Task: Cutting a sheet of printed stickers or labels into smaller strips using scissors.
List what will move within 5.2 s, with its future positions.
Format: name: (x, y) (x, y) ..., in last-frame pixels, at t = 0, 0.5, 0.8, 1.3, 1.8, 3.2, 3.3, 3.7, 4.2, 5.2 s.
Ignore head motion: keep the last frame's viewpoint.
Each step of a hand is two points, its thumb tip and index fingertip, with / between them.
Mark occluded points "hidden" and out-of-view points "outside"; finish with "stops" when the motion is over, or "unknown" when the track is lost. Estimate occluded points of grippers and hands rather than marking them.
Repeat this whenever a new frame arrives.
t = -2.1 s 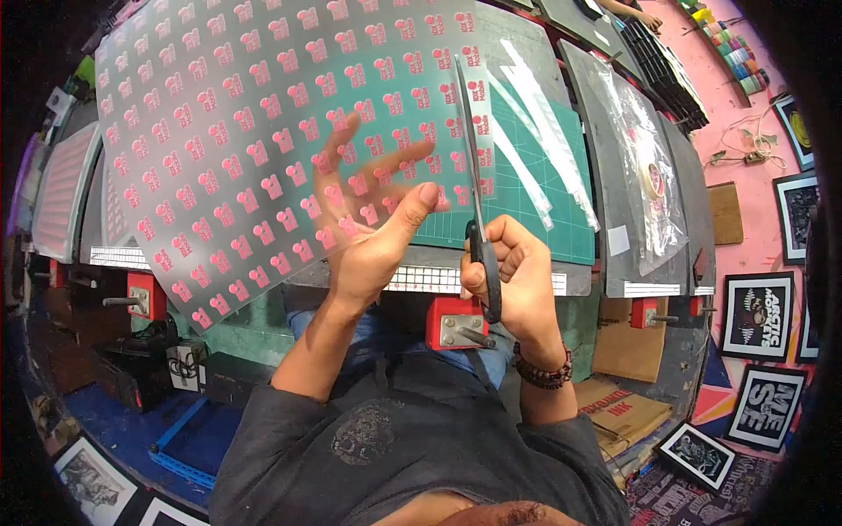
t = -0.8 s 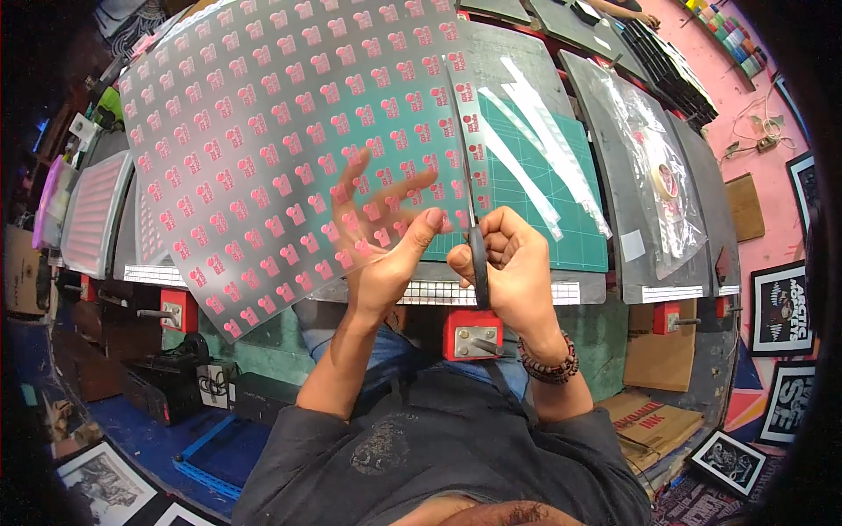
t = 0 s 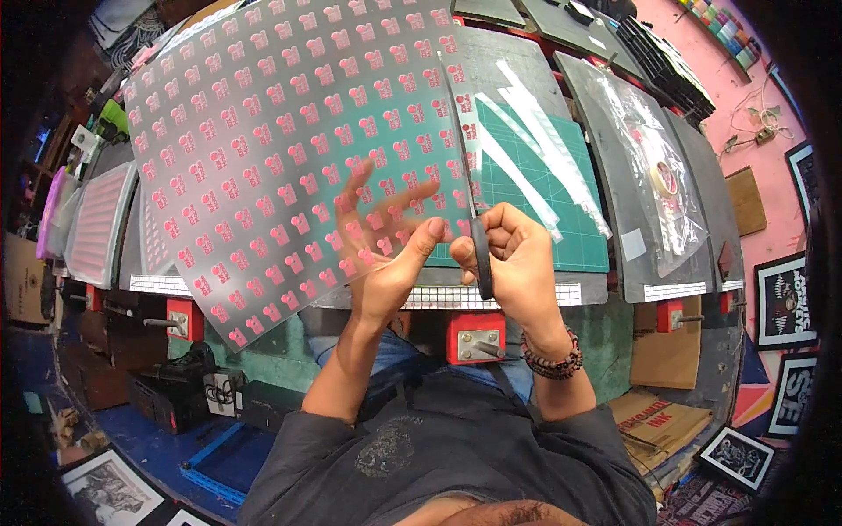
translucent sheet of pink printed labels: (296, 160) (301, 151) (303, 146) (309, 143) (310, 138) (322, 127) (322, 125) (329, 123) (350, 127) (328, 118)
black-handled scissors: (475, 218) (480, 207) (477, 206) (482, 194) (484, 179) (497, 144) (499, 136) (498, 128) (488, 109) (549, 172)
left hand: (439, 225)/(365, 159) (443, 229)/(375, 163) (443, 231)/(375, 164) (446, 233)/(378, 165) (446, 237)/(380, 166) (451, 244)/(390, 170) (455, 244)/(390, 167) (456, 239)/(395, 164) (457, 228)/(404, 163) (450, 236)/(388, 165)
right hand: (448, 241)/(467, 235) (449, 227)/(468, 223) (450, 225)/(466, 225) (456, 214)/(467, 210) (453, 199)/(468, 196) (466, 162)/(475, 166) (464, 158)/(476, 160) (471, 141)/(475, 146) (469, 112)/(468, 142) (526, 194)/(528, 190)

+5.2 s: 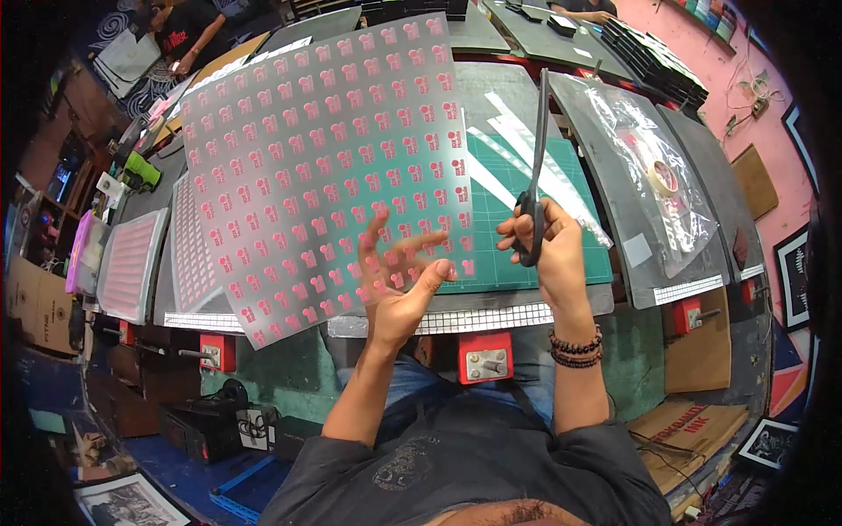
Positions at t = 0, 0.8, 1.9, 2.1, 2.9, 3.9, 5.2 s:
translucent sheet of pink printed labels: (329, 171) (316, 192) (307, 233) (312, 230) (312, 220) (314, 188) (318, 177)
black-handled scissors: (533, 192) (527, 216) (484, 256) (483, 252) (484, 257) (480, 248) (479, 233)
left hand: (445, 264)/(384, 207) (409, 224)/(371, 187) (406, 193)/(396, 172) (415, 197)/(404, 177) (412, 196)/(361, 157) (427, 211)/(359, 157) (439, 220)/(377, 160)
right hand: (513, 216)/(517, 212) (513, 255)/(517, 230) (463, 303)/(482, 276) (462, 299)/(481, 272) (463, 302)/(485, 279) (459, 292)/(484, 273) (451, 258)/(475, 249)

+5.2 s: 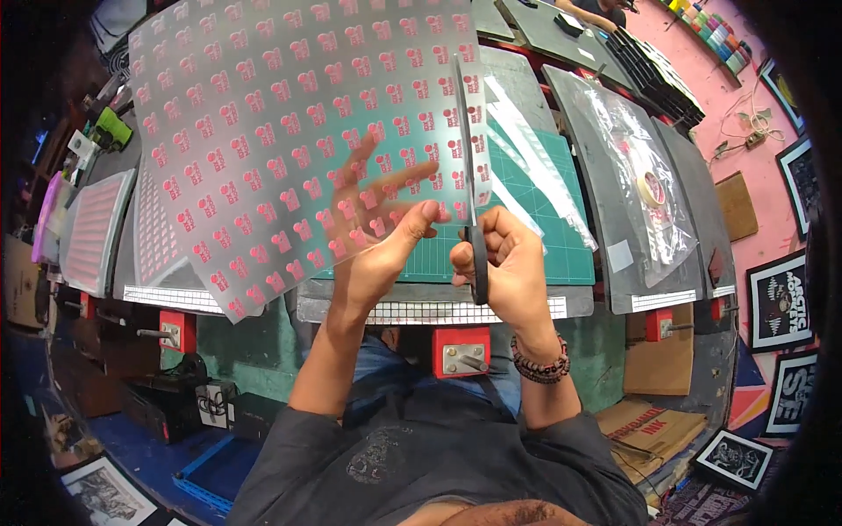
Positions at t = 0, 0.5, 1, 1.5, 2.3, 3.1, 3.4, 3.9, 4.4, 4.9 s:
translucent sheet of pink printed labels: (303, 142) (301, 135) (308, 128) (315, 124) (325, 107) (334, 98) (333, 96) (338, 99) stops
black-handled scissors: (474, 224) (470, 212) (478, 198) (481, 182) (491, 168) (492, 160) (496, 150) (508, 135) (509, 129) (505, 87)
left hand: (434, 205)/(371, 131) (431, 203)/(366, 131) (435, 210)/(376, 133) (440, 213)/(379, 135) (444, 219)/(386, 137) (444, 225)/(391, 141) (445, 226)/(393, 142) (448, 230)/(402, 145) (449, 229)/(403, 146) (449, 220)/(406, 142)
right hand: (442, 248)/(466, 240) (443, 236)/(463, 231) (447, 218)/(466, 215) (455, 200)/(468, 198) (453, 190)/(471, 187) (460, 176)/(475, 177) (463, 167)/(477, 171) (472, 151)/(487, 158) (481, 140)/(484, 144) (495, 90)/(478, 116)

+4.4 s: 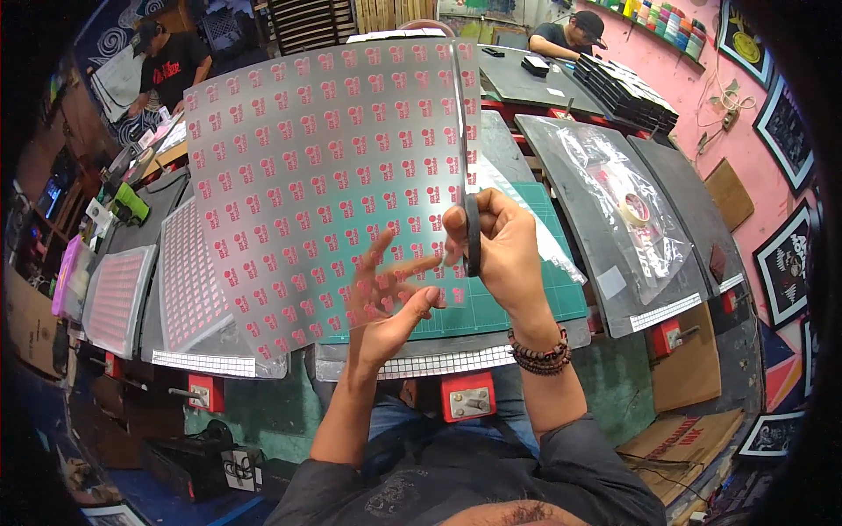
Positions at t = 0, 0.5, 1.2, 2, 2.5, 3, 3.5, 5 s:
translucent sheet of pink printed labels: (331, 191) (333, 191) (340, 190) (364, 204) (295, 249) (291, 283) (296, 286) (295, 246)
black-handled scissors: (468, 197) (459, 161) (460, 160) (493, 183) (493, 270) (464, 294) (457, 280) (457, 295)
left hand: (435, 290)/(387, 225) (434, 282)/(390, 221) (432, 278)/(389, 219) (419, 267)/(387, 216) (381, 247)/(331, 214) (368, 247)/(340, 224) (378, 250)/(369, 231) (384, 253)/(327, 218)
right hand: (444, 212)/(452, 214) (447, 169)/(445, 189) (447, 167)/(446, 191) (457, 217)/(477, 203) (480, 321)/(487, 284) (453, 338)/(467, 309) (445, 326)/(459, 298) (443, 330)/(467, 312)

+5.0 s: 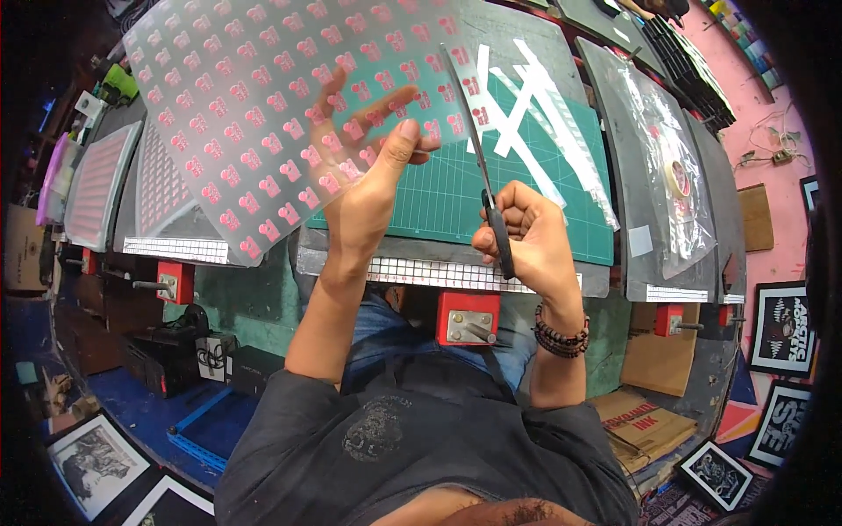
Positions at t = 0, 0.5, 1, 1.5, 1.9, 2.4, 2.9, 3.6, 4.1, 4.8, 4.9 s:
translucent sheet of pink printed labels: (296, 99) (299, 84) (301, 83) (302, 81) (302, 69) (306, 69) (312, 65) (330, 53) (338, 50) (349, 47) (354, 44)
black-handled scissors: (489, 197) (489, 186) (492, 174) (493, 168) (492, 153) (492, 146) (499, 127) (504, 110) (510, 94) (518, 74) (524, 72)
left hand: (414, 123)/(346, 70) (422, 130)/(354, 69) (429, 134)/(363, 69) (429, 135)/(366, 70) (434, 141)/(374, 74) (434, 141)/(372, 72) (441, 147)/(381, 74) (446, 150)/(394, 76) (450, 156)/(401, 79) (451, 163)/(408, 84) (452, 161)/(409, 83)
right hand: (464, 236)/(495, 221) (459, 225)/(492, 211) (461, 211)/(493, 201) (462, 204)/(492, 196) (459, 183)/(489, 179) (460, 171)/(486, 172) (467, 152)/(483, 152) (474, 125)/(482, 131) (476, 107)/(485, 118) (489, 81)/(493, 99) (490, 79)/(494, 97)

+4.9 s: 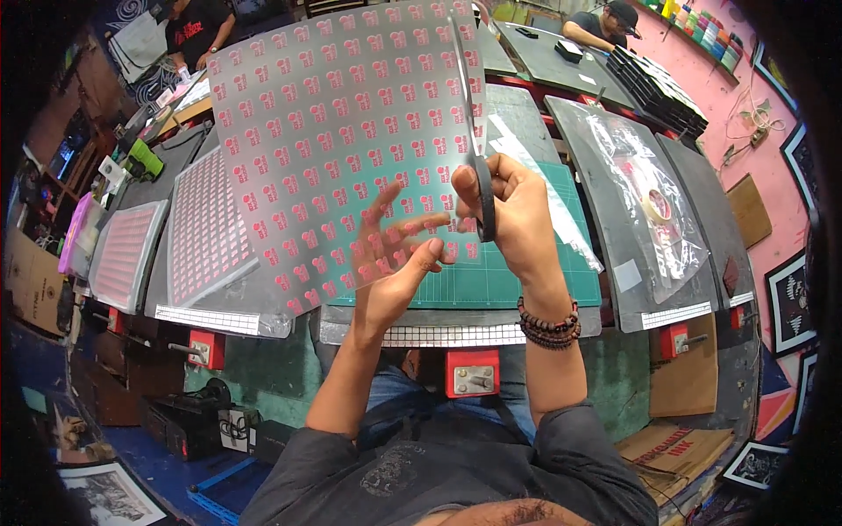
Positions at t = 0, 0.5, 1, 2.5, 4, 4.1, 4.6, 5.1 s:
translucent sheet of pink printed labels: (349, 154) (350, 150) (350, 146) (305, 196) (314, 243) (311, 240) (317, 219) (322, 214)
black-handled scissors: (479, 159) (482, 148) (482, 140) (528, 270) (461, 267) (460, 267) (457, 280) (460, 281)
left hand: (435, 242)/(395, 182) (438, 246)/(398, 184) (438, 244)/(397, 183) (400, 211)/(346, 172) (405, 214)/(392, 196) (406, 214)/(385, 191) (403, 216)/(355, 173) (404, 215)/(355, 171)
right hand: (451, 173)/(461, 184) (455, 161)/(464, 175) (457, 150)/(463, 165) (507, 310)/(522, 283) (442, 311)/(460, 287) (442, 311)/(461, 289) (437, 316)/(461, 297) (438, 318)/(464, 300)

